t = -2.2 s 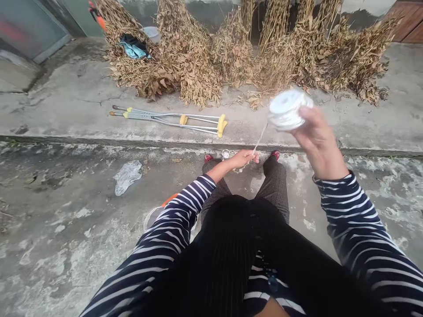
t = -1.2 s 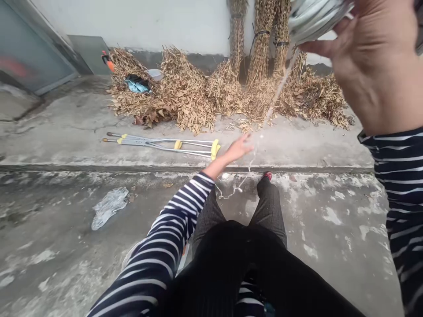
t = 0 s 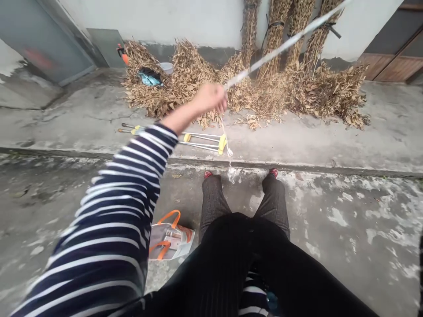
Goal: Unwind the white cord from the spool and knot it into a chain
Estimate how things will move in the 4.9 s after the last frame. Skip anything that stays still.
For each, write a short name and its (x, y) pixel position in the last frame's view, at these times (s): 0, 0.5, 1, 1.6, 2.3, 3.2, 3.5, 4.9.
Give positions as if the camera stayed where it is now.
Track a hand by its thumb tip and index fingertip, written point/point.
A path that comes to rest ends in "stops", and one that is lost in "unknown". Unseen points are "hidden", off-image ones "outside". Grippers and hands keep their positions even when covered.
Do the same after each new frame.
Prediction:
spool of white cord: hidden hidden (325, 45) (270, 112) (272, 124) (265, 151) (263, 156) (260, 157)
loose length of white cord: hidden hidden (239, 165) (248, 164) (247, 175) (243, 174) hidden hidden

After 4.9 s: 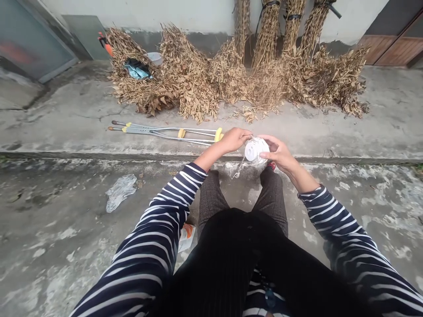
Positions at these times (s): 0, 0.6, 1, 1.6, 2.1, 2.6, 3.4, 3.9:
spool of white cord: (256, 151) (274, 113) (288, 88) (295, 45) (282, 61) (272, 83) (265, 118) (251, 150)
loose length of white cord: hidden (251, 159) (252, 143) (253, 150) (237, 149) (247, 155) (234, 162) (229, 162)
right hand: (258, 156)/(257, 138) (265, 121)/(273, 96) (272, 102)/(293, 62) (273, 76)/(294, 15) (265, 89)/(280, 34) (258, 101)/(271, 59) (255, 129)/(261, 105) (247, 160)/(247, 141)

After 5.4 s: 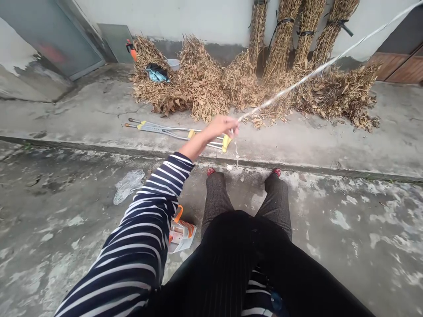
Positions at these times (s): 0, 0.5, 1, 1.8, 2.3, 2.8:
spool of white cord: hidden hidden hidden (347, 46) outside (301, 78)
loose length of white cord: (238, 123) hidden hidden (248, 164) (231, 152) (269, 163)

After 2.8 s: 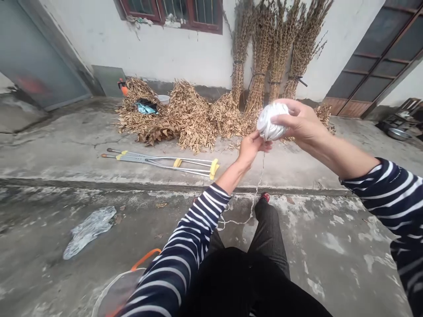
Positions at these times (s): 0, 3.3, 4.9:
spool of white cord: (273, 122) (257, 183) (268, 155)
loose length of white cord: (256, 189) (240, 201) (251, 183)
left hand: (270, 134)/(271, 134) (252, 182)/(251, 186) (261, 170)/(260, 174)
right hand: (269, 122)/(270, 108) (260, 180)/(256, 166) (268, 153)/(266, 142)

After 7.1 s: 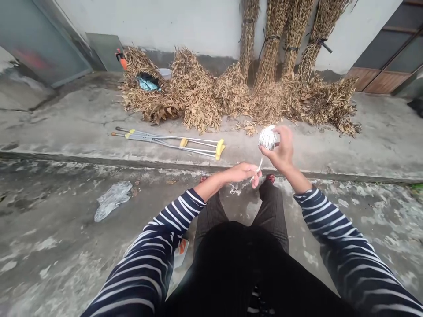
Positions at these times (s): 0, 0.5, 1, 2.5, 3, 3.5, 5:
spool of white cord: (268, 138) (253, 170) (259, 184) (263, 188) (272, 153) hidden (258, 166)
loose length of white cord: (251, 179) (230, 173) (234, 178) (234, 182) (241, 181) (241, 175) (235, 177)
left hand: (263, 175)/(260, 179) (245, 161)/(244, 163) (251, 168)/(245, 169) (246, 173)/(241, 178) (245, 148)/(247, 136) (263, 142)/(258, 150) (253, 140)/(251, 144)
right hand: (260, 148)/(269, 134) (251, 173)/(253, 160) (260, 181)/(253, 172) (267, 182)/(258, 178) (275, 142)/(270, 144) unknown

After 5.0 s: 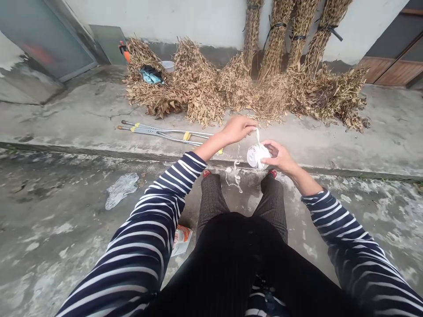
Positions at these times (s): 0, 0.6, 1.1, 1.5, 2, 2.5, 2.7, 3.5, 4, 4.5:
spool of white cord: (259, 157) (262, 141) (264, 145) (273, 137) (281, 127) (265, 150) (256, 164) (267, 156) (307, 125) (389, 63)
loose length of white cord: (236, 167) (240, 172) (243, 173) (254, 166) (247, 168) (235, 152) (235, 146) (237, 168) (238, 166) (223, 131)
left hand: (255, 130)/(252, 135) (253, 152)/(255, 156) (255, 158)/(258, 161) (257, 167)/(256, 173) (251, 166)/(248, 172) (248, 141)/(242, 149) (251, 131)/(243, 140) (258, 148)/(251, 157) (241, 169)/(239, 172) (218, 132)/(219, 134)
right hand: (259, 162)/(261, 147) (259, 148)/(267, 130) (261, 148)/(273, 137) (265, 142)/(280, 131) (274, 130)/(291, 123) (260, 159)/(267, 144) (256, 168)/(258, 153) (273, 151)/(263, 146) unknown

